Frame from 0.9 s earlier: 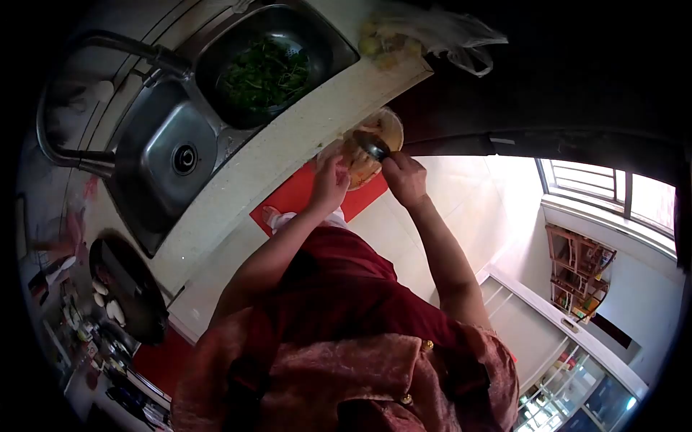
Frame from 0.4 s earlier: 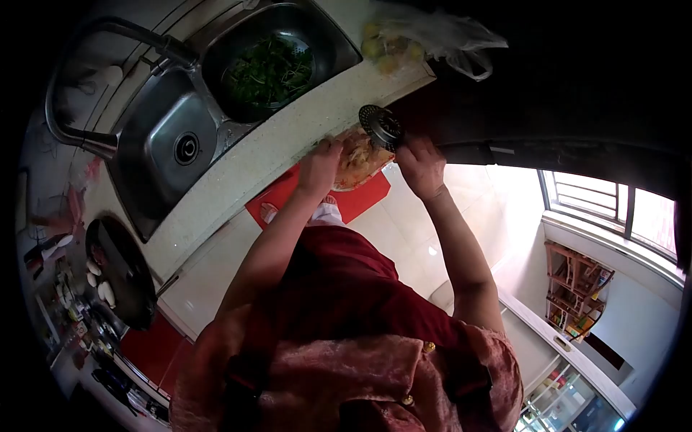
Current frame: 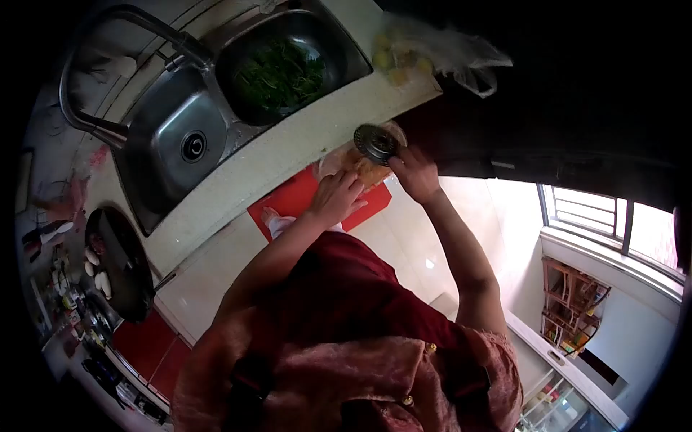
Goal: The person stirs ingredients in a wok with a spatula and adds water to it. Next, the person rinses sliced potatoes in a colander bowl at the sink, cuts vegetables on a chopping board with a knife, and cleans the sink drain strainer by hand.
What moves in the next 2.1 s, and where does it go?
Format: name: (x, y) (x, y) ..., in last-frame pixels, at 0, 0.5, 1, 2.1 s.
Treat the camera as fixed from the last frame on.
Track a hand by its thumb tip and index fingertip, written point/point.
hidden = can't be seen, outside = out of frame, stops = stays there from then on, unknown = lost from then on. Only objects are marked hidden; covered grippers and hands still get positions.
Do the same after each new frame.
round metal sink strainer: (375, 144) (397, 139) (278, 117) (117, 191)
left hand: (358, 194)/(361, 175) (362, 207)/(370, 194) (279, 205)/(269, 194) (110, 202)/(117, 187)
right hand: (402, 163)/(399, 160) (403, 163)/(407, 162) (301, 125)/(301, 128) (122, 181)/(118, 178)

